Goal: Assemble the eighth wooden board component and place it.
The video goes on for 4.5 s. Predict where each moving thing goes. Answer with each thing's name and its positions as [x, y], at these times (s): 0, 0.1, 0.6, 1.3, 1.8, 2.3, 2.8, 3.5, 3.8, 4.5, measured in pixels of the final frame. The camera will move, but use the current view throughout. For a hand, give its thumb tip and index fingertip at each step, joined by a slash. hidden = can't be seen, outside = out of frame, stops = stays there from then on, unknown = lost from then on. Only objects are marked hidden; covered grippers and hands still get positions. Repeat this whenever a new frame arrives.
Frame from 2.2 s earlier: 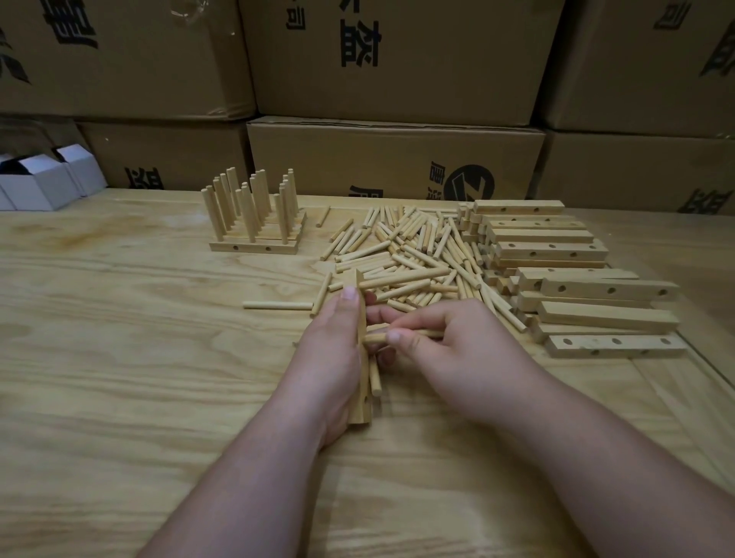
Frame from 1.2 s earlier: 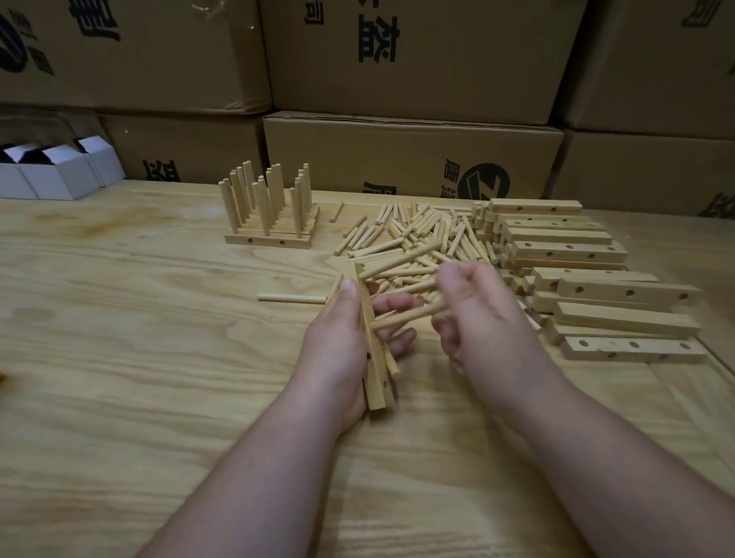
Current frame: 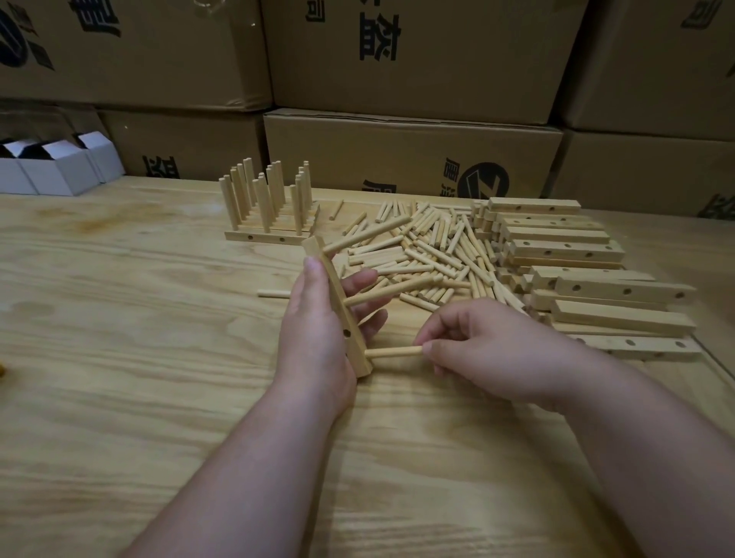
wooden bar with holes: [340, 308] [342, 309] [347, 309] [348, 310] [344, 307] [345, 306] [349, 310] [332, 301] [325, 279] hidden
wooden dowel: [389, 290] [393, 291] [398, 298] [401, 304] [393, 304] [395, 304] [393, 281] [358, 256] [355, 236] hidden
wooden dowel: [402, 351] [400, 351] [395, 349] [401, 356] [395, 356] [395, 357] [417, 323] [390, 275] [384, 252] hidden
left hand: [310, 254]/[337, 249] [315, 254]/[340, 252] [322, 255]/[361, 264] [318, 259]/[361, 281] [311, 259]/[358, 282] [310, 261]/[359, 283] [308, 269]/[348, 268] [290, 280]/[328, 266] [297, 272]/[339, 257] unknown
right hand: [419, 342]/[414, 349] [416, 346]/[415, 351] [402, 338]/[403, 356] [381, 354]/[401, 369] [372, 349]/[397, 362] [374, 346]/[403, 369] [392, 326]/[418, 277] [387, 332]/[387, 329] [369, 313]/[372, 303] unknown

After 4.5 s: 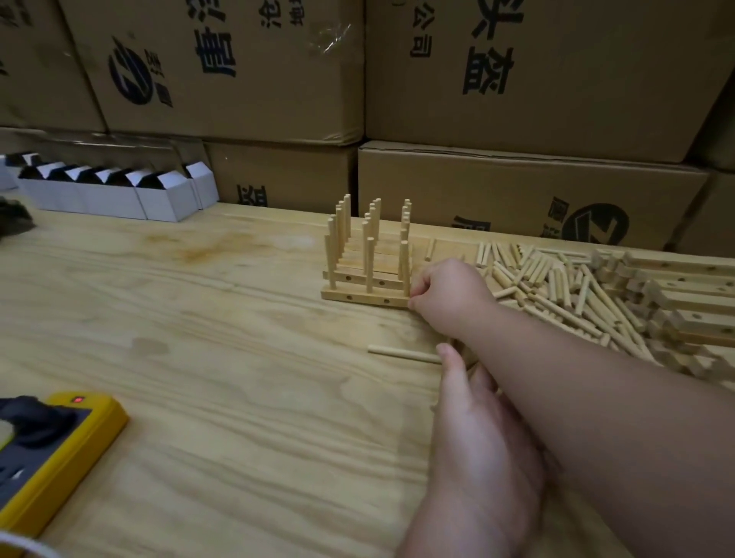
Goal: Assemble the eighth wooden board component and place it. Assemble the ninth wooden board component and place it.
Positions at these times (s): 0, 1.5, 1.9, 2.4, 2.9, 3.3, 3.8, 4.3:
wooden bar with holes: outside outside outside outside [665, 453] [639, 449] [564, 406] [500, 427]

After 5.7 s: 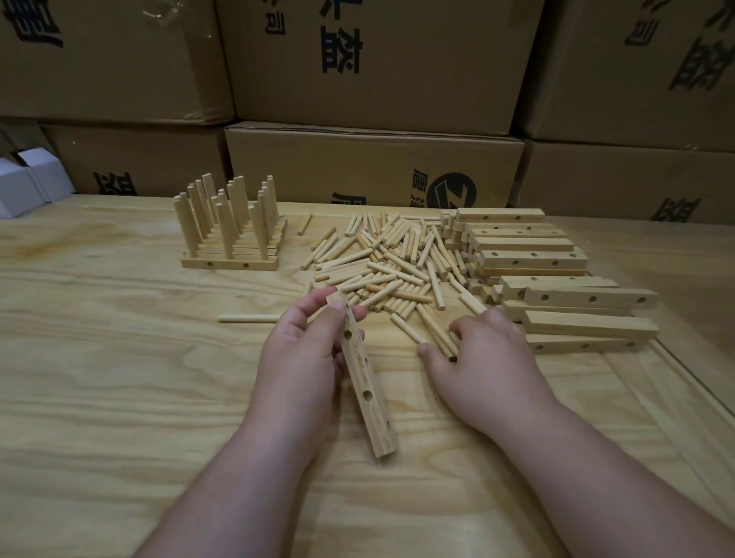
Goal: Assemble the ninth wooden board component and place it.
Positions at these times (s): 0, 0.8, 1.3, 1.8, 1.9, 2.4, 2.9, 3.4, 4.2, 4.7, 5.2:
wooden bar with holes: [364, 380] [364, 372] [332, 361] [344, 363] [348, 367] [344, 382] [342, 381] [344, 386] [346, 388] [352, 378] [347, 341]
wooden dowel: [413, 335] [408, 340] [388, 358] [405, 342] [410, 330] [391, 315] [399, 323] [406, 323] [411, 327] [408, 320] [391, 264]
wooden dowel: [434, 333] [415, 326] [409, 330] [410, 327] [410, 321] [407, 308] [424, 307] [438, 306] [434, 314] [440, 304] [507, 275]
wooden dowel: [443, 333] [422, 333] [411, 342] [431, 341] [438, 329] [443, 333] [456, 331] [469, 332] [463, 332] [464, 332] [511, 308]
left hand: [339, 300]/[339, 285] [337, 297]/[339, 278] [317, 282]/[335, 276] [318, 288]/[349, 283] [328, 287]/[355, 284] [346, 303]/[371, 305] [355, 305]/[374, 301] [360, 306]/[381, 306] [366, 304]/[385, 304] [363, 306]/[380, 302] [339, 303]/[369, 303]
right hand: [422, 340]/[452, 330] [459, 321]/[455, 318] [394, 352]/[414, 329] [411, 343]/[428, 356] [417, 328]/[421, 335] [405, 324]/[399, 327] [399, 332]/[397, 321] [408, 323]/[410, 326] [400, 333]/[407, 326] [407, 320]/[413, 323] [479, 285]/[476, 284]

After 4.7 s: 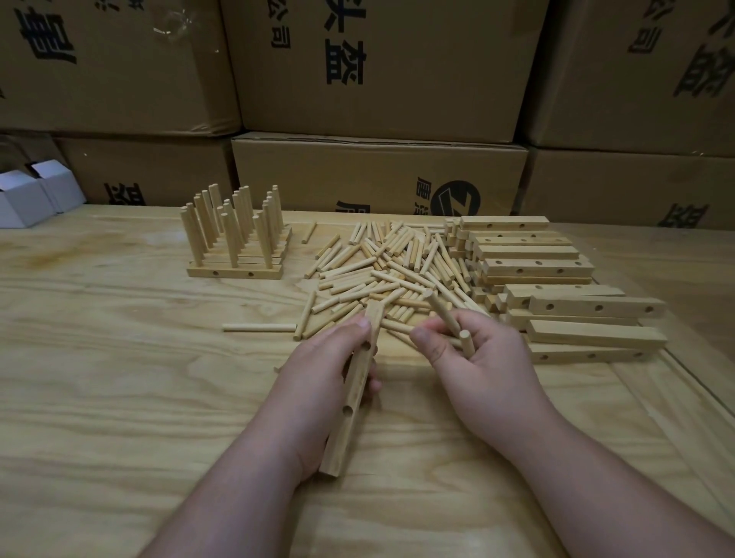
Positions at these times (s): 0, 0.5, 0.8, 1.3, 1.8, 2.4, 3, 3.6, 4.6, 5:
wooden bar with holes: [354, 389] [349, 351] [341, 347] [344, 349] [352, 347] [346, 348] [333, 344] stops
wooden dowel: [411, 330] [394, 274] [373, 264] [385, 270] [410, 291] [392, 277] [346, 262] stops
wooden dowel: [443, 314] [511, 285] [432, 310] [411, 317] [408, 347] [397, 329] [356, 307] stops
wooden dowel: [467, 343] [514, 318] [452, 332] [452, 340] [453, 348] [470, 334] [433, 414] [380, 427] [408, 345] [404, 347]
left hand: [366, 316]/[383, 312] [342, 313]/[372, 313] [331, 306]/[365, 301] [337, 308]/[372, 306] [358, 309]/[362, 303] [351, 308]/[373, 308] [325, 306]/[358, 306] [321, 307]/[351, 303] stops
right hand: [410, 330]/[416, 333] [482, 295]/[479, 294] [428, 326]/[428, 312] [416, 331]/[420, 350] [391, 353]/[396, 350] [443, 340]/[432, 331] [429, 314]/[432, 360] [368, 436]/[389, 421] [409, 328]/[406, 355] [418, 328]/[401, 339]

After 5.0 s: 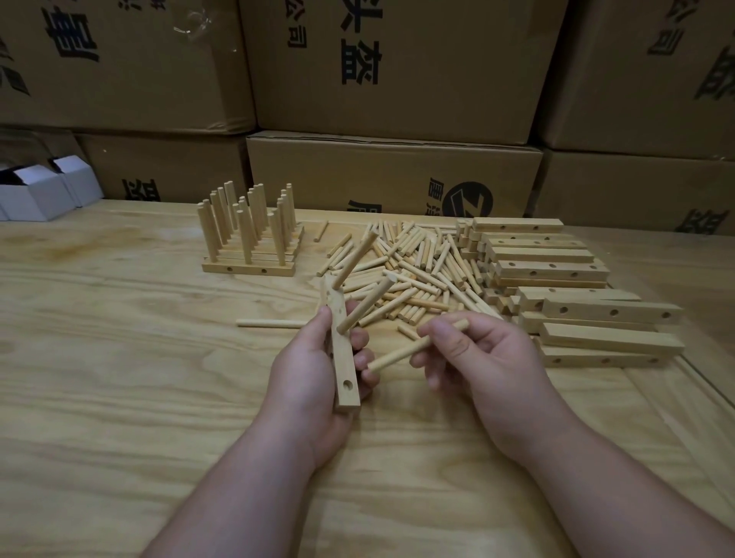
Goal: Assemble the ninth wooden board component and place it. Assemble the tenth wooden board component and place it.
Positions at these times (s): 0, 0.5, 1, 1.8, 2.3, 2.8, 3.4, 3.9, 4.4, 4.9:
wooden bar with holes: [341, 343] [339, 342] [335, 341] [349, 319] [247, 268] hidden hidden hidden [242, 276] [242, 276]
wooden dowel: [355, 260] [366, 266] [364, 266] [332, 251] [197, 221] hidden hidden hidden [199, 242] [199, 242]
wooden dowel: [366, 304] [379, 312] [379, 314] [381, 277] [246, 224] hidden hidden hidden [237, 243] [237, 243]
wooden dowel: [418, 345] [395, 366] [390, 370] [429, 302] [297, 228] hidden hidden hidden [275, 244] [275, 244]
left hand: [331, 303]/[366, 305] [330, 303]/[358, 298] [321, 299]/[355, 295] [354, 316]/[346, 291] [329, 298]/[363, 296] unknown
right hand: [433, 327]/[416, 337] [402, 353]/[393, 352] [388, 366]/[381, 355] [400, 356]/[403, 348] [294, 269]/[297, 270] unknown

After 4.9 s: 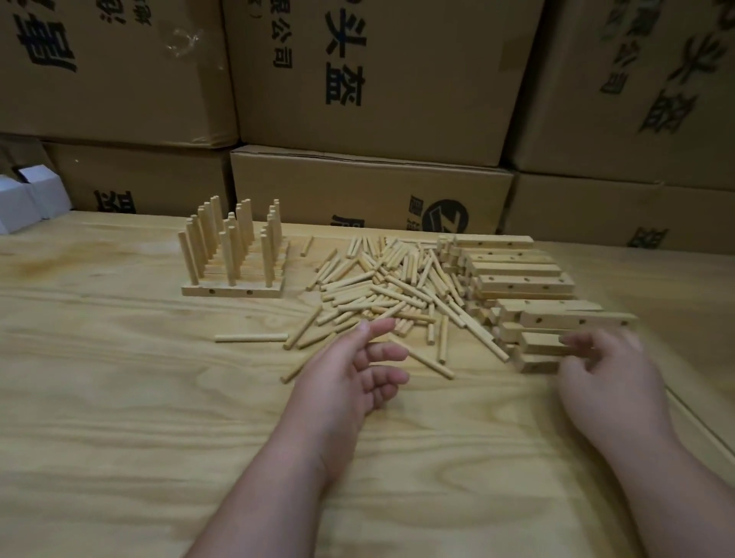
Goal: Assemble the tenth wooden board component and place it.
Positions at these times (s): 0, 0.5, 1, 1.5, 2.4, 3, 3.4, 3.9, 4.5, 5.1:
wooden bar with holes: [574, 344] [575, 347] [560, 349] [514, 352] [365, 344] [363, 352] stops
wooden dowel: [443, 338] [443, 338] [443, 338] [443, 338] [443, 338] [443, 338] [443, 338] [444, 348] [445, 359] [458, 371]
left hand: [371, 322]/[400, 327] [363, 321]/[396, 324] [362, 320]/[396, 326] [376, 327]/[395, 323] [342, 318]/[358, 313] [338, 321]/[357, 318] [341, 322]/[362, 318] stops
right hand: [571, 361]/[553, 344] [538, 367]/[537, 328] [521, 357]/[518, 334] [490, 356]/[482, 333] [427, 352]/[417, 315] [424, 370]/[430, 326] [422, 370]/[429, 327] [418, 378]/[404, 333] [441, 364]/[430, 364] [427, 363]/[431, 351]

